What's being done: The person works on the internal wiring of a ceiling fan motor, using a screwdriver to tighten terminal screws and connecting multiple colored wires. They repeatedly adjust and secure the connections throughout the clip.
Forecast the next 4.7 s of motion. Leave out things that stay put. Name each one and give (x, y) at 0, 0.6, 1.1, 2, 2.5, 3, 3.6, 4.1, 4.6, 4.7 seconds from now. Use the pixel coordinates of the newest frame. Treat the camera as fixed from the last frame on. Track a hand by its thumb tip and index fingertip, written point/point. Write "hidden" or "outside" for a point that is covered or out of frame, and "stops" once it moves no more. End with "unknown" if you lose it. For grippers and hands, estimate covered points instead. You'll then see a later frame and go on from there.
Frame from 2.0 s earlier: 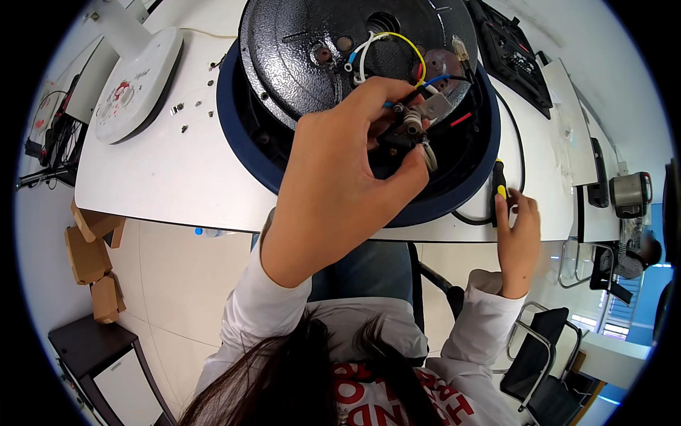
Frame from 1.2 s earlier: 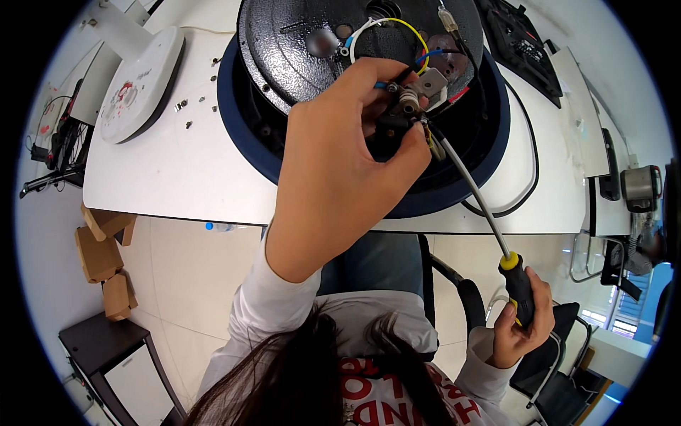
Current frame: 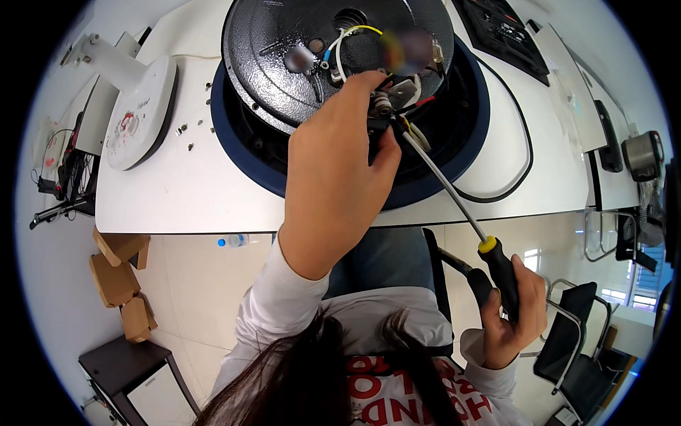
black and yellow screwdriver: (475, 224) (453, 233) (447, 233) (451, 227) (452, 227) (457, 224) (462, 222) (466, 217) (466, 214) (470, 212)
left hand: (382, 126)/(382, 80) (385, 126)/(379, 80) (383, 130)/(378, 87) (376, 135)/(373, 92) (376, 134)/(374, 90) (378, 135)/(372, 90) (380, 131)/(369, 84) stops
right hand: (493, 289)/(515, 256) (461, 311)/(492, 279) (450, 304)/(488, 277) (462, 289)/(484, 266) (454, 293)/(483, 257) (462, 287)/(487, 258) (473, 273)/(500, 242) (477, 275)/(509, 244) (477, 273)/(508, 238) (487, 270)/(512, 242)

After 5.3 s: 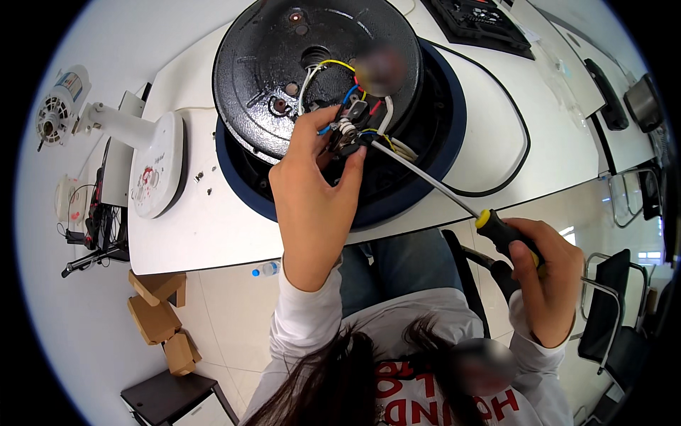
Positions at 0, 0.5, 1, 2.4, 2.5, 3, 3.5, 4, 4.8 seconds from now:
black and yellow screwdriver: (466, 206) (470, 202) (463, 208) (458, 219) (458, 220) (444, 231) (433, 241) (439, 244) (428, 246)
metal thermostat switch with wires: (348, 128) (347, 127) (347, 126) (344, 125) (343, 124) (350, 133) (353, 143) stops
left hand: (359, 149)/(338, 111) (360, 148)/(337, 109) (360, 149)/(336, 109) (360, 148)/(329, 111) (359, 148)/(330, 109) (359, 153)/(337, 114) (355, 161)/(340, 122) (359, 167)/(342, 124) (359, 170)/(334, 126)
right hand: (496, 269)/(512, 226) (503, 272)/(519, 221) (493, 276)/(512, 237) (494, 257)/(495, 238) (493, 259)/(494, 238) (477, 273)/(475, 254) (449, 304)/(466, 269) (452, 296)/(474, 265) (445, 295)/(446, 270)

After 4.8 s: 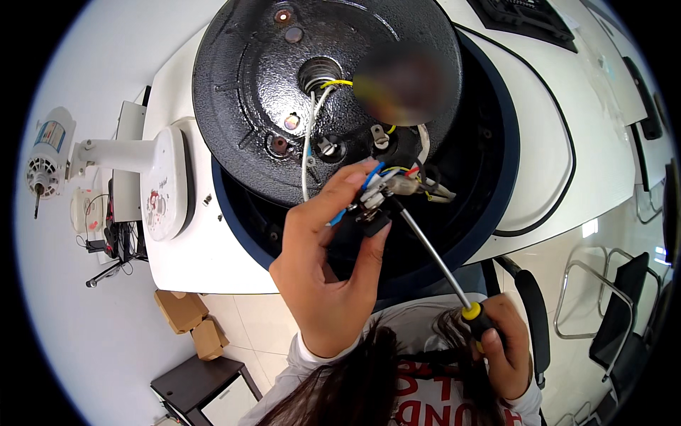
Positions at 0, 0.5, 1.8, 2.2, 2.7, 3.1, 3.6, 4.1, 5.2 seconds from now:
black and yellow screwdriver: (455, 286) (457, 285) (454, 302) (461, 281) (462, 282) (460, 282) (459, 281) (463, 282) (457, 283)
left hand: (383, 224)/(351, 185) (378, 222)/(355, 178) (386, 226)/(357, 184) (379, 219)/(354, 177) (378, 219)/(351, 179) (378, 217)/(341, 180) (377, 218)/(340, 182) (377, 221)/(349, 181) (374, 220)/(336, 184)
right hand: (464, 343)/(470, 310) (464, 350)/(474, 319) (496, 327)/(448, 334) (474, 337)/(488, 307) (487, 333)/(478, 315) (472, 338)/(479, 301) (466, 340)/(490, 304) (474, 344)/(489, 306) (489, 332)/(478, 324)

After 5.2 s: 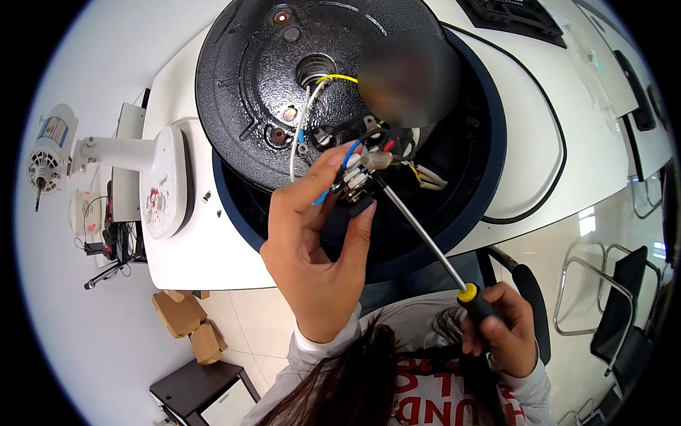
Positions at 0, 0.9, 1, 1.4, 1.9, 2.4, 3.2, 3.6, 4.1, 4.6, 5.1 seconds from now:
left hand: (369, 206)/(332, 169) (372, 208)/(341, 166) (370, 207)/(343, 166) (369, 206)/(338, 163) (368, 206)/(338, 166) (368, 205)/(340, 164) (369, 202)/(345, 162) (368, 199)/(343, 159) (367, 195)/(324, 159) (368, 199)/(344, 161) (373, 195)/(333, 148)
right hand: (487, 318)/(476, 312) (459, 327)/(478, 291) (461, 323)/(482, 292) (476, 323)/(462, 296) (473, 320)/(477, 296) (483, 316)/(477, 304) (491, 292)/(459, 325) (492, 293)/(459, 329) (474, 320)/(466, 301) (472, 326)/(458, 311) (475, 334)/(462, 307)

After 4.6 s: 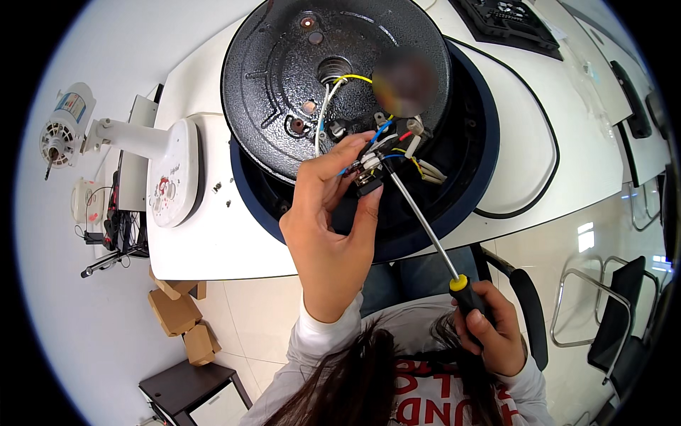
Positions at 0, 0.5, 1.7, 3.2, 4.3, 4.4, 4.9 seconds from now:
black and yellow screwdriver: (446, 259) (452, 261) (531, 188) hidden hidden hidden hidden
metal thermostat switch with wires: (370, 162) (369, 155) (331, 112) (337, 123) (328, 119) stops
thin yellow-green wire: (415, 162) (415, 162) (415, 162) (393, 151) (400, 149) (408, 149) (400, 169)
left hand: (375, 185)/(356, 148) (379, 181)/(347, 136) (348, 145)/(317, 101) (345, 162)/(316, 110) (338, 153)/(310, 112) stops
right hand: (471, 313)/(457, 302) (474, 321)/(460, 298) (535, 234)/(548, 199) (420, 166)/(405, 136) (413, 153)/(408, 140) (423, 152)/(418, 140) (428, 193)/(415, 180)

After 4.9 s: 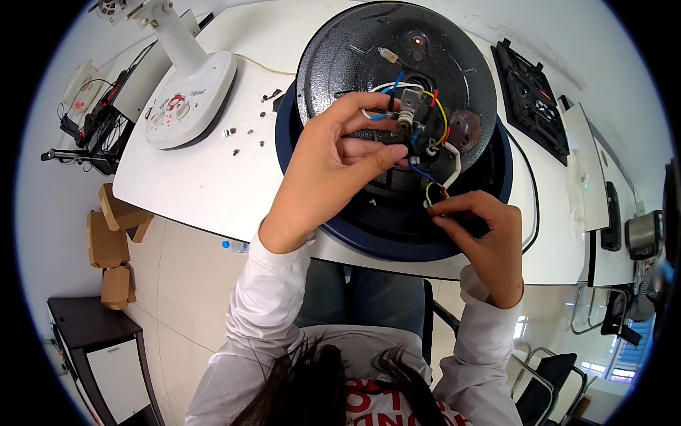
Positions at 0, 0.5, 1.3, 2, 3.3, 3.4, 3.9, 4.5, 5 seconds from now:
metal thermostat switch with wires: (405, 119) (415, 126) (417, 130) (419, 141) (411, 139) (408, 136) (405, 136) (403, 129) (404, 131)
thin yellow-green wire: (429, 191) (436, 175) (436, 175) (436, 175) (452, 167) (452, 168) (455, 173) (439, 185) (456, 202)
left hand: (400, 152)/(391, 104) (404, 161)/(400, 109) (405, 167)/(402, 111) (407, 176)/(406, 125) (405, 173)/(404, 126) (400, 170)/(403, 124) (396, 166)/(402, 120) (397, 160)/(398, 114) (398, 163)/(398, 116)
right hand: (441, 220)/(438, 204) (465, 173)/(458, 161) (466, 185)/(470, 179) (466, 186)/(469, 173) (460, 169)/(461, 157) (464, 172)/(461, 158) (462, 180)/(457, 165) (438, 186)/(431, 177) (460, 168)/(462, 160)

